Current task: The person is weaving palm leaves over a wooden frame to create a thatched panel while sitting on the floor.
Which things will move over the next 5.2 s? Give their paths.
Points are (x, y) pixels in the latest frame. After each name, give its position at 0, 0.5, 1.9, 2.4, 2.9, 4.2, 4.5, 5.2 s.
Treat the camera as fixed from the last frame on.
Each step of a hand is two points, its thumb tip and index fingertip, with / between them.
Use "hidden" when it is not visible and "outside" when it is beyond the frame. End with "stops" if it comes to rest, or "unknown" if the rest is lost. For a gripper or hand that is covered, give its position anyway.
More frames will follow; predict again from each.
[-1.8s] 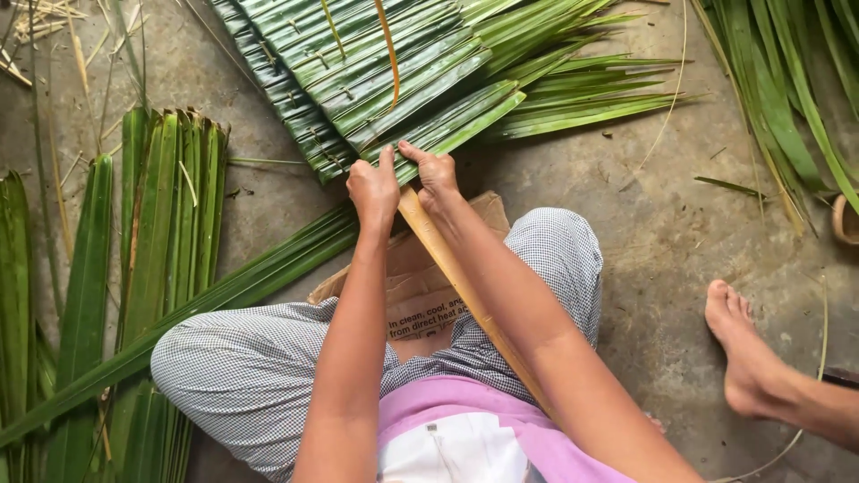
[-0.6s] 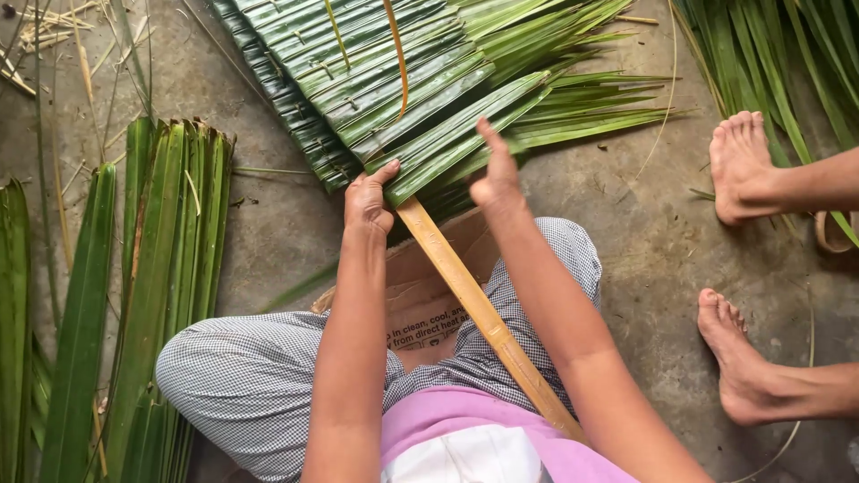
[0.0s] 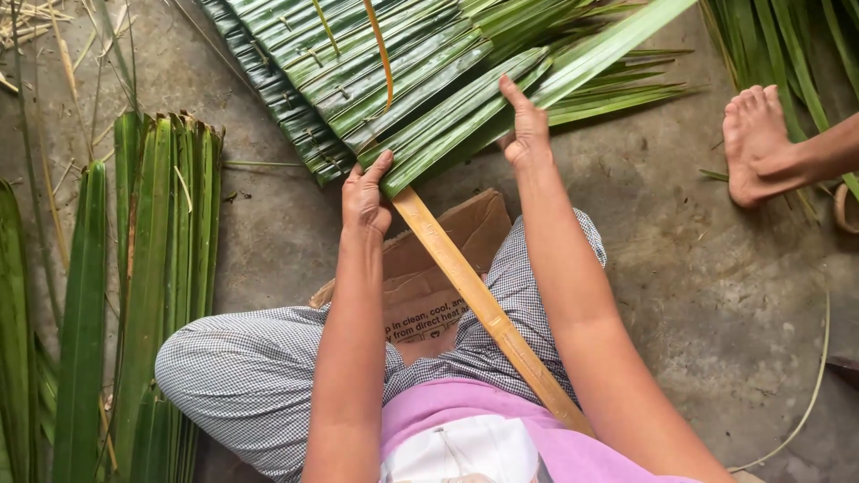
thatched palm panel on bamboo slat: (365, 70) (366, 69) (369, 74) (371, 68) (368, 62) (377, 78) (379, 80) (383, 74)
long green palm leaf: (537, 101) (527, 102) (504, 104) (518, 115) (521, 130) (508, 112) (506, 99) (506, 88)
left hand: (386, 157)/(381, 151) (380, 147)/(379, 149) (384, 148)/(379, 149) (366, 146)/(380, 149) (358, 139)/(372, 145) (370, 181)/(401, 175) (373, 178)/(403, 174) (353, 133)/(362, 160)
right hand: (503, 79)/(501, 85) (496, 102)/(545, 108) (467, 92)/(469, 103) (471, 107)/(489, 117) (481, 119)/(494, 135) (481, 101)/(480, 110) (476, 90)/(475, 102) (465, 78)/(467, 88)

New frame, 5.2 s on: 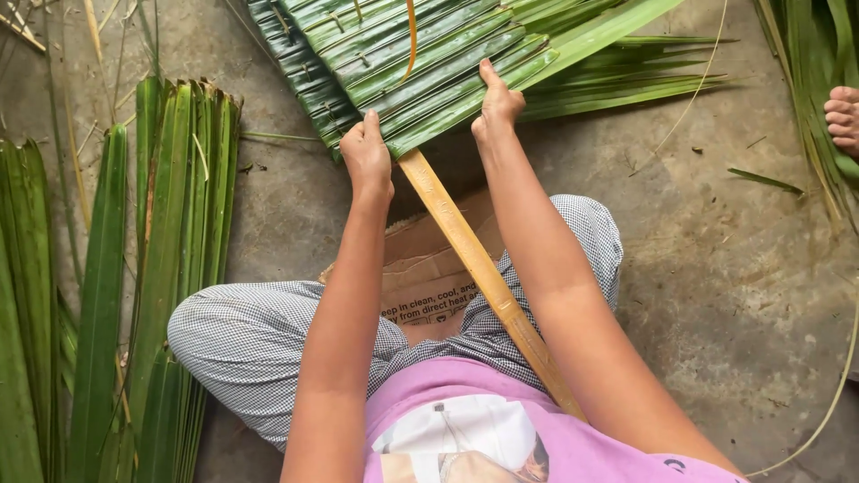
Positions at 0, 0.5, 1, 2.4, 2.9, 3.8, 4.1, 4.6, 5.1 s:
thatched palm panel on bamboo slat: (403, 54) (403, 50) (407, 51) (415, 53) (424, 54) stops
long green palm leaf: (530, 74) (530, 70) (517, 82) (529, 85) (529, 95) (541, 99) stops
thin yellowish stitching strip: (411, 24) (411, 24) (411, 24) (409, 10) (397, 32) (445, 31) (538, 68) (529, 10) (526, 7)
left hand: (368, 114)/(377, 143) (375, 111)/(381, 134) (382, 108)/(386, 121) (362, 72)/(373, 70) (392, 103)/(393, 101) (392, 110)/(397, 113) (406, 117)/(406, 116) (414, 115)/(404, 118) (377, 141)/(386, 130)
right hand: (487, 62)/(488, 72) (485, 54)/(491, 85) (416, 89)/(418, 111) (425, 105)/(424, 114) (425, 115)/(425, 115) (430, 122)/(428, 114) (432, 115)/(437, 113) (434, 111)/(431, 114) (432, 94)/(437, 108)

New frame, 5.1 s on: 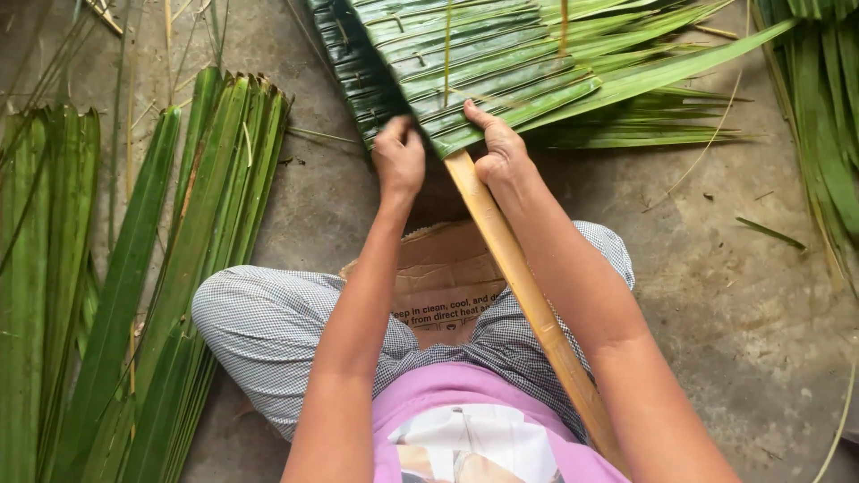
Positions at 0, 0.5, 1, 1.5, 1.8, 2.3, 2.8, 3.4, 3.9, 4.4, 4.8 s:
thatched palm panel on bamboo slat: (463, 51) (462, 56) (458, 56) (459, 58) (454, 60) (456, 62) (466, 51) (460, 57) (470, 60) (466, 61) (471, 68)
thin yellowish stitching strip: (564, 20) (516, 30) (507, 26) (506, 36) (504, 35) (486, 55) (456, 56) (468, 48) (445, 55) (433, 66) (429, 78)
left hand: (411, 130)/(421, 121) (438, 189)/(429, 153) (436, 152)/(444, 153) (445, 147)/(448, 135) (459, 143)/(456, 145) (447, 141)/(448, 141) (453, 126)/(443, 119) (465, 89)/(465, 82) outside (425, 10)/(449, 8) (435, 56)/(434, 54)
right hand: (466, 93)/(468, 108) (463, 96)/(468, 110) (462, 97)/(465, 112) (459, 99)/(465, 112) (455, 100)/(466, 115) (454, 107)/(466, 122) (454, 110)/(465, 121) (454, 116)/(453, 118) (458, 116)/(457, 120) (453, 113)/(462, 131) (458, 122)/(457, 127)

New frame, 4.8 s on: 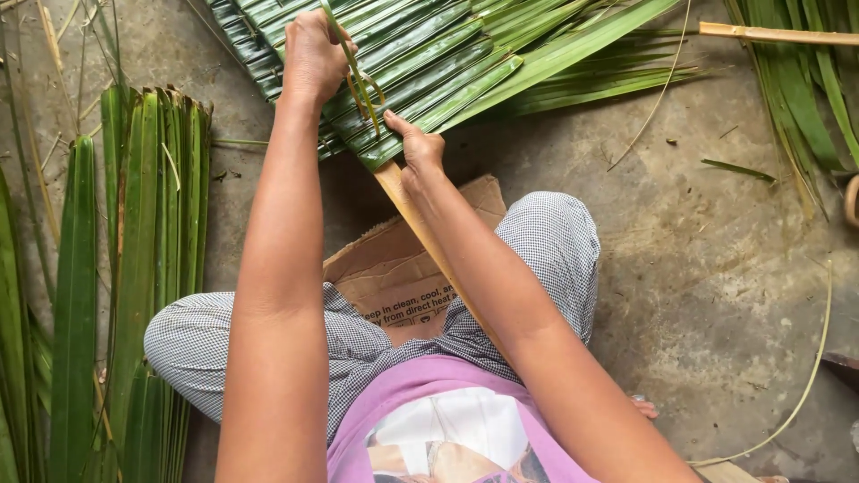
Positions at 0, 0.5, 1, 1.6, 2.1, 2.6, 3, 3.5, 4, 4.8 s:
thatched palm panel on bamboo slat: (392, 56) (393, 60) (395, 54) (386, 58) (390, 59) (386, 60) (386, 65) (389, 67) (387, 67) outside
long green palm leaf: (497, 93) (497, 95) (500, 92) (495, 92) (497, 94) (494, 91) (494, 94) (494, 93) (508, 104) (519, 70)
thin yellowish stitching strip: (354, 67) (356, 68) (359, 51) (345, 58) (391, 53) (381, 56) (406, 74) (428, 86) (490, 9) (490, 9)
left hand: (350, 47)/(348, 45) (357, 62)/(353, 52) (346, 118)/(352, 94) (378, 114)/(378, 130) (387, 112)/(391, 82) (384, 114)/(403, 109) (410, 160)/(432, 162) (429, 166)/(449, 166) (317, 160)/(315, 122) (185, 177)/(157, 166)
right hand: (389, 117)/(390, 122) (387, 122)/(388, 124) (391, 118)/(392, 114) (382, 110)/(395, 125) (393, 122)/(397, 133) (394, 121)/(407, 111) (395, 130)/(388, 109) (397, 135)/(386, 122) (396, 125)/(393, 132) (433, 131)/(436, 134)

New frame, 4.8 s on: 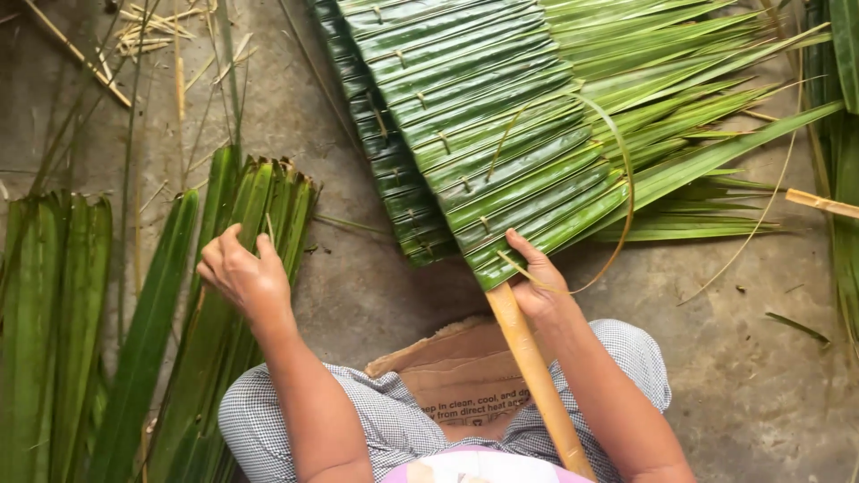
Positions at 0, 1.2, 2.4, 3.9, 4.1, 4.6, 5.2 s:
thatched palm panel on bamboo slat: (483, 114) (504, 141) stops
long green palm leaf: hidden (215, 225) (427, 358) (393, 184) (409, 190) (401, 165) (398, 165)
long green palm leaf: hidden hidden hidden (133, 450) (133, 445) (142, 356) (93, 359)
left hand: (263, 241)/(241, 230) (220, 242)/(218, 231) (495, 345)/(531, 329) (225, 326)/(197, 318) (221, 324)/(194, 315) (128, 331)/(130, 323) (86, 333)/(89, 324)
right hand: (510, 234)/(508, 234) (418, 403)/(418, 364) (396, 415)/(393, 358) (559, 263)/(559, 249) (556, 242)/(556, 229) (544, 233)/(534, 229) (547, 235)/(536, 229)

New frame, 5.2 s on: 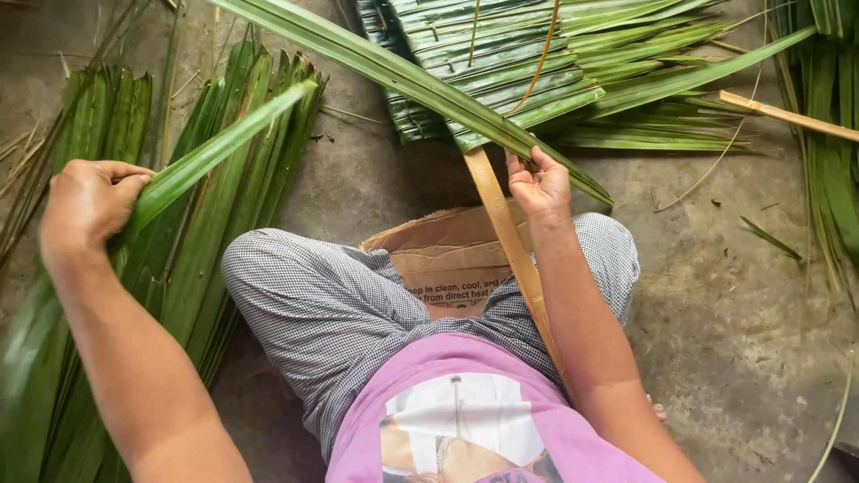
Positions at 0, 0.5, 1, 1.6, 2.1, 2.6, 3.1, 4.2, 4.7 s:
long green palm leaf: (403, 78) (319, 94) (343, 202) (313, 185) (322, 150) (362, 145) (369, 141) (372, 142) (375, 147)
long green palm leaf: (141, 208) (177, 228) (269, 176) (321, 174) (328, 162) (339, 177) (340, 165) (360, 171) (354, 190)
left hand: (138, 183)/(141, 178) (172, 205)/(190, 203) (275, 143)/(298, 136) (441, 161)/(451, 164) (454, 145)/(466, 144) (453, 146)/(464, 142) (448, 112)/(438, 99) (401, 141)/(407, 119) (405, 147)/(411, 124)
right hand: (537, 147)/(528, 146) (540, 148)/(534, 146) (535, 161)/(538, 155) (490, 217)/(490, 235) (476, 191)/(481, 211) (491, 177)/(490, 173) (529, 147)/(520, 145) (521, 136)/(510, 146) (519, 134)/(508, 145)

